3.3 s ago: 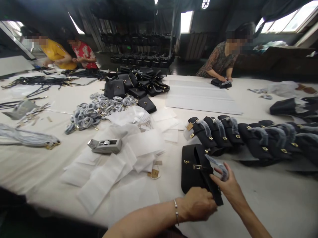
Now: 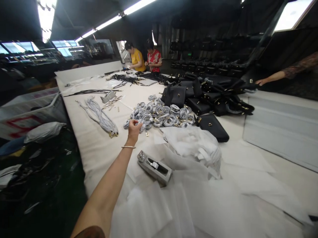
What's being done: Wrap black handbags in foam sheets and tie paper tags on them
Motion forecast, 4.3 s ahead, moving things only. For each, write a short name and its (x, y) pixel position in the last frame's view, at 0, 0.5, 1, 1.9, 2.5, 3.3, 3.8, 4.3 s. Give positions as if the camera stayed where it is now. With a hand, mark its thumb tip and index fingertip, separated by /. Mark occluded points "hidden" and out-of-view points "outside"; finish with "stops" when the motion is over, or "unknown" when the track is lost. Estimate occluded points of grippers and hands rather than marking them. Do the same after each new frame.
coiled plastic-wrapped shoulder strap: (133, 125) outside hidden hidden hidden hidden hidden hidden
left hand: (142, 124)/(139, 122) outside unknown

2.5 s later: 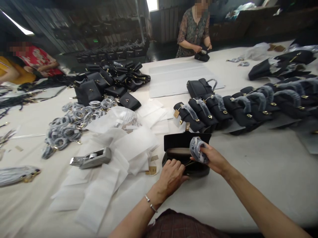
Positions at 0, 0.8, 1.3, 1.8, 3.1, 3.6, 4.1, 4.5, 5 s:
black handbag with wrapped handle: (186, 156) (187, 157) (189, 160) (192, 170) (195, 173) (194, 170) (194, 173) (193, 172) (194, 171)
coiled plastic-wrapped shoulder strap: (198, 150) (201, 155) (191, 179) (190, 180) (185, 170) hidden hidden hidden hidden
left hand: (188, 180)/(183, 170) (180, 161)/(180, 163) (176, 154)/(178, 156) (180, 160)/(184, 159) (181, 177)/(179, 174) (180, 174)/(177, 173) (186, 172)/(190, 167) (185, 169)/(191, 160) (197, 170)/(194, 166)
right hand: (194, 146)/(195, 145) (198, 150)/(195, 148) (192, 172)/(188, 171) (187, 174)/(183, 174) (185, 173)/(184, 174) (191, 175)/(189, 178) (209, 180)/(203, 171) (209, 175)/(202, 169) (204, 176)/(199, 170)

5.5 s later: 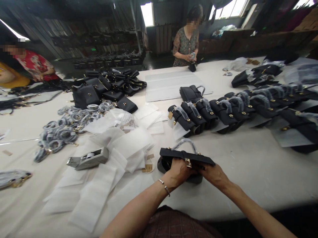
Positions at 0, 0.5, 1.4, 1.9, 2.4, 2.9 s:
black handbag with wrapped handle: (185, 165) (186, 163) (185, 158) (185, 157) (190, 158) (188, 154)
left hand: (193, 165)/(194, 157) (181, 160)/(180, 159) (181, 155)/(182, 151) (183, 156)/(184, 156) (169, 151)/(171, 150) (171, 147)/(170, 146)
right hand: (198, 166)/(193, 160) (200, 166)/(196, 163) (192, 157)/(186, 152) (192, 158)/(188, 158) (195, 161)/(191, 159) (198, 152)/(197, 152)

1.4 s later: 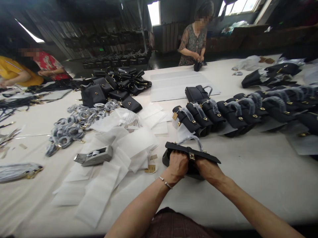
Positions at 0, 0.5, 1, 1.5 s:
left hand: (185, 157)/(186, 153) (188, 159)/(189, 158) (173, 153)/(175, 152) (175, 149)/(174, 147)
right hand: (197, 160)/(190, 154) (196, 161)/(193, 161) (200, 165)/(196, 162) (203, 155)/(202, 155)

